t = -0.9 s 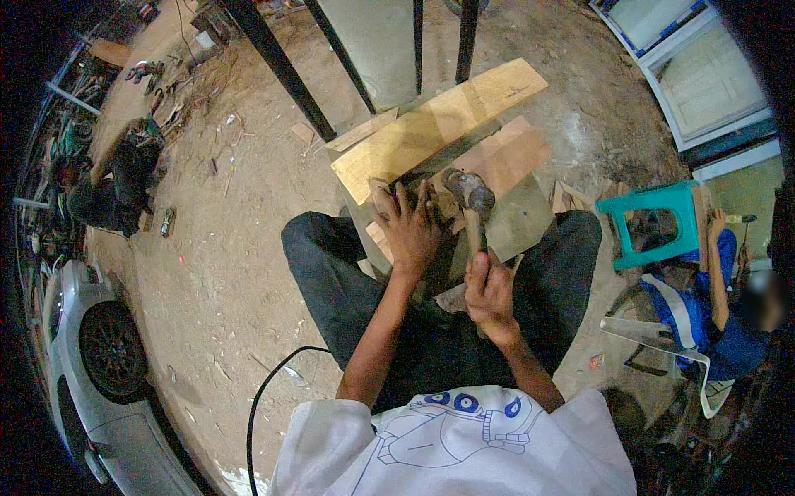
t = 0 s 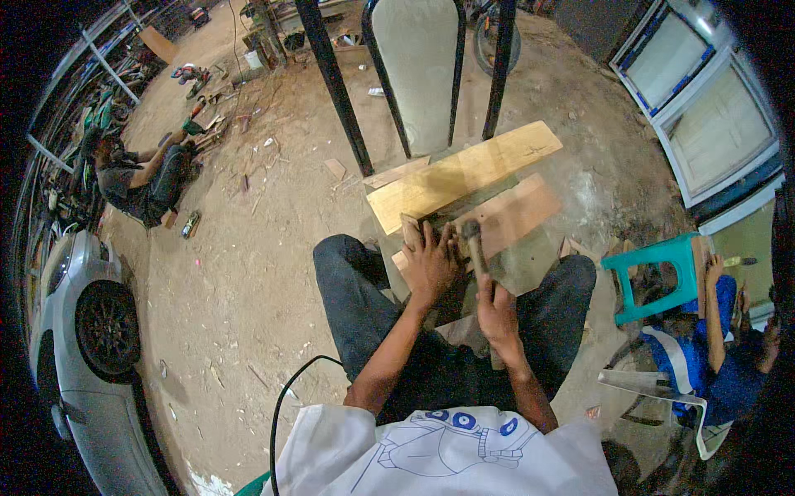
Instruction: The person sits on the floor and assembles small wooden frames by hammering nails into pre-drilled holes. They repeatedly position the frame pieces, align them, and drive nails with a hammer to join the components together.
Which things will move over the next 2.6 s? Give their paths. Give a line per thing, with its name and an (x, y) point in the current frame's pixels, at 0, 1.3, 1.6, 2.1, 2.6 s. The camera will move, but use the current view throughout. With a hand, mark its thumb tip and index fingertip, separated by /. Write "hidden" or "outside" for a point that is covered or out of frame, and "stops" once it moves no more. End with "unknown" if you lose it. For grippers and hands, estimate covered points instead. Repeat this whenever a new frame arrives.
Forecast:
right hand: (485, 277)/(483, 292) (484, 291)/(492, 271) (486, 288)/(491, 291) (493, 285)/(483, 301) (481, 298)/(486, 292)

